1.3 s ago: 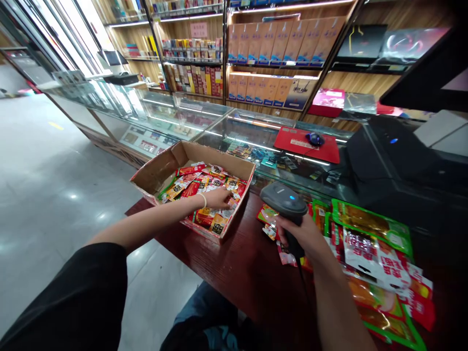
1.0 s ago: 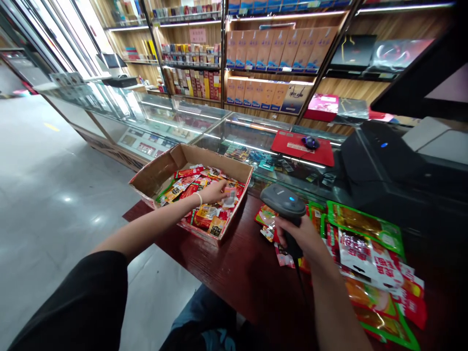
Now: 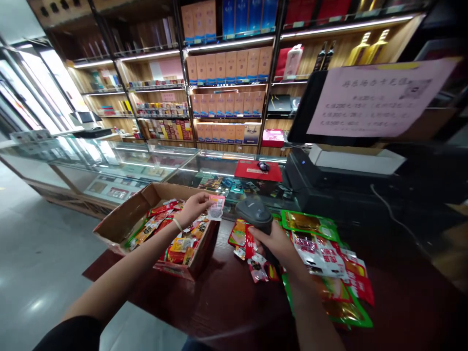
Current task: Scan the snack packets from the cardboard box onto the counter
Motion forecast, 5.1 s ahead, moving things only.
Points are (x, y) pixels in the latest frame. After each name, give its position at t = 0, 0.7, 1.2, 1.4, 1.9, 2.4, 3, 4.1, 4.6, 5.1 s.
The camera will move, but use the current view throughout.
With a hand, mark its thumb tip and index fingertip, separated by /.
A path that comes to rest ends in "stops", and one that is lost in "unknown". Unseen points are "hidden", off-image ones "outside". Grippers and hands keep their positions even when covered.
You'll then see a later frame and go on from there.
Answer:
black handheld barcode scanner: (255, 214) (283, 209) (214, 204) (190, 199) (184, 199) (199, 199) (254, 234) (333, 261) (290, 237) (201, 215)
small pink and white snack packet: (216, 207) (254, 215) hidden hidden hidden hidden hidden hidden hidden hidden
long red snack packet: hidden hidden hidden hidden (168, 208) (171, 203) (213, 200) (269, 240) (265, 239) (265, 239)
left hand: (215, 202)/(214, 202) (243, 219)/(245, 218) (170, 202)/(171, 200) (164, 204)/(166, 201) (167, 218)/(166, 212) (173, 206)/(175, 203) (214, 205)/(210, 201) (258, 242)/(269, 239) (246, 221)/(249, 211) (166, 206)/(167, 200)
right hand: (249, 227)/(255, 226) (272, 219)/(277, 227) (207, 215)/(215, 220) (182, 209)/(191, 208) (179, 207)/(185, 206) (192, 209)/(200, 208) (246, 249)/(253, 232) (319, 270)/(327, 278) (277, 248)/(284, 260) (192, 226)/(200, 229)

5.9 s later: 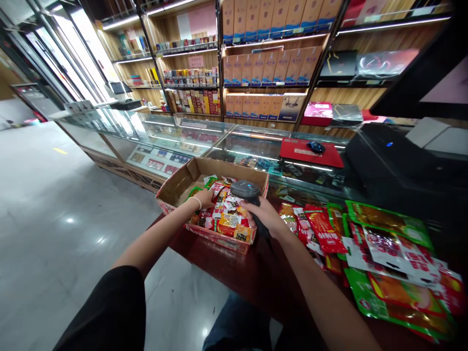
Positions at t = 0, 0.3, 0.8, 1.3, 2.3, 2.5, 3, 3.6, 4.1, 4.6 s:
black handheld barcode scanner: (246, 194) (248, 194) (279, 197) (311, 211) outside outside (426, 231) (270, 194) (251, 192) (252, 192)
white snack packet with red lettering: (217, 193) (215, 169) (223, 171) (243, 171) (332, 229) (328, 230) stops
left hand: (217, 207)/(215, 196) (210, 177)/(211, 177) (222, 175)/(218, 173) (248, 179)/(240, 180) (320, 225)/(328, 228) (311, 228)/(326, 231) (315, 212)/(323, 210) (225, 190)/(224, 188) (218, 209)/(212, 198) (217, 202)/(212, 193)
right hand: (240, 203)/(248, 210) (241, 204)/(249, 211) (269, 209)/(274, 210) (300, 223)/(307, 228) (450, 262)/(448, 274) (445, 262)/(442, 270) (401, 238)/(399, 251) (261, 206)/(264, 209) (244, 203)/(249, 206) (244, 203)/(250, 207)

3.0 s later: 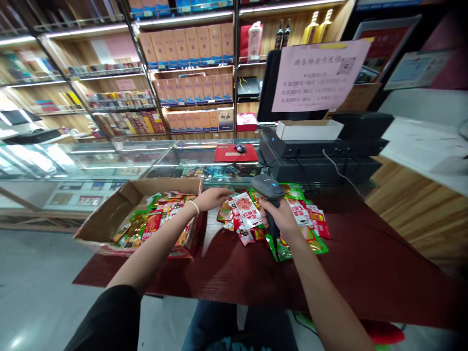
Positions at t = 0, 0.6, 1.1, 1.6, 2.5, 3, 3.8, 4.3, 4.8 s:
black handheld barcode scanner: (268, 191) (184, 196) (175, 199) (174, 199) (210, 188) (246, 201) (291, 208) (312, 225) (291, 221)
long red snack packet: (152, 224) (152, 224) (152, 224) (147, 235) (173, 194) (213, 193) (246, 210) (258, 238) (258, 240)
left hand: (228, 200)/(234, 197) (159, 204)/(158, 203) (160, 225)/(152, 217) (159, 219)/(153, 212) (174, 194)/(174, 191) (213, 200)/(212, 193) (234, 213)/(241, 208) (251, 251)/(254, 237) (248, 243)/(251, 232)
right hand: (259, 200)/(263, 208) (176, 208)/(184, 210) (168, 211)/(176, 212) (167, 210)/(176, 212) (201, 198)/(207, 201) (239, 211)/(247, 203) (280, 217)/(286, 228) (301, 236)/(306, 244) (281, 232)/(288, 240)

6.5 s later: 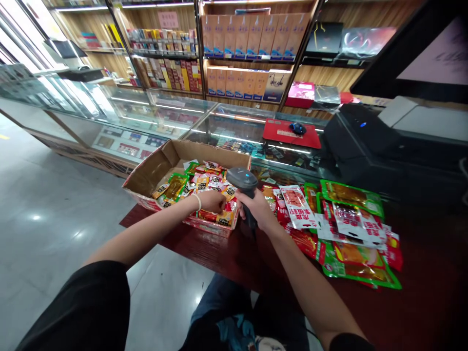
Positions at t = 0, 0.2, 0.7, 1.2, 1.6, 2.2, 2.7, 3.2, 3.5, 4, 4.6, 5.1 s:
black handheld barcode scanner: (243, 182) (244, 183) (281, 190) (306, 202) (325, 214) (321, 233) (334, 233) (363, 245) (352, 242) (316, 216) (255, 195) (254, 192)
small yellow and white snack packet: (227, 205) (228, 202) (229, 185) (231, 177) (262, 174) (298, 193) (290, 194) (285, 238) (273, 238) stops
left hand: (221, 213)/(221, 211) (224, 209)/(222, 208) (224, 181)/(222, 173) (225, 176)/(223, 172) (258, 182)/(255, 179) (285, 200)/(285, 191) (278, 197)/(281, 191) (274, 229)/(277, 230) (268, 227)/(271, 224) (264, 211)/(269, 206) (209, 194)/(212, 193) (213, 211)/(220, 205)
right hand: (234, 193)/(238, 195) (235, 193)/(238, 196) (269, 201)/(271, 203) (293, 214)/(290, 216) (310, 224)/(313, 241) (314, 247)/(318, 236) (324, 245)/(326, 246) (349, 257)/(347, 261) (339, 252)/(338, 257) (303, 228)/(308, 242) (247, 207)/(256, 216) (244, 202)/(251, 209)

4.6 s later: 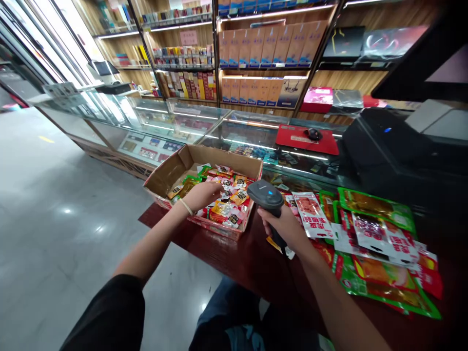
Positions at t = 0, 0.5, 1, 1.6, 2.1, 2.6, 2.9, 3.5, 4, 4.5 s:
black handheld barcode scanner: (266, 199) (265, 196) (283, 200) (344, 230) (360, 243) (386, 256) (382, 254) (332, 225) (284, 204) (271, 192)
small yellow and white snack packet: hidden (230, 203) (231, 176) (279, 178) (295, 187) (288, 221) (285, 220) (280, 224) stops
left hand: (220, 196)/(224, 195) (224, 213)/(231, 208) (231, 174)/(227, 177) (279, 185)/(276, 182) (300, 193)/(291, 190) (293, 222)/(288, 218) (289, 222)/(289, 208) (277, 205)/(281, 197) (227, 193)/(229, 192) (226, 217)/(229, 209)
right hand: (257, 210)/(266, 219) (255, 205)/(261, 213) (272, 211)/(278, 217) (331, 244)/(333, 239) (347, 256)/(347, 257) (370, 266)/(368, 272) (365, 262)/(364, 267) (317, 237)/(323, 249) (272, 213)/(280, 223) (261, 201)/(269, 210)

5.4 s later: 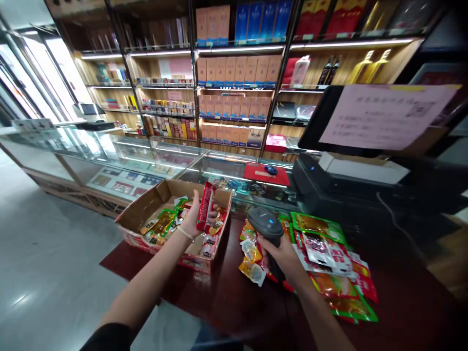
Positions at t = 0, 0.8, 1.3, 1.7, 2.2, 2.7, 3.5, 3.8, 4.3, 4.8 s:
black handheld barcode scanner: (266, 225) (314, 259) (368, 277) (448, 308) (433, 300) (300, 233) (207, 209) (206, 209) (208, 210) (221, 207)
red snack packet with white end: (205, 206) (253, 212) (284, 216) (338, 253) (330, 251) stops
green-edged snack packet: (163, 222) (163, 222) (163, 222) (163, 222) (163, 222) (163, 222) (163, 222) (168, 219) (170, 211) (183, 201)
left hand: (201, 191)/(214, 204) (255, 206)/(253, 203) (296, 223)/(291, 214) (339, 253)/(340, 250) (335, 251)/(339, 246) (246, 221)/(250, 215) (167, 222)/(167, 218) (166, 240)/(165, 218) (173, 212)/(172, 206) (185, 204)/(186, 195)
right hand: (256, 235)/(264, 246) (304, 274)/(306, 263) (355, 285)/(358, 288) (422, 311)/(425, 322) (411, 303)/(411, 316) (289, 242)/(291, 248) (200, 220)/(208, 222) (200, 220)/(207, 224) (203, 219)/(211, 225) (215, 217)/(221, 216)

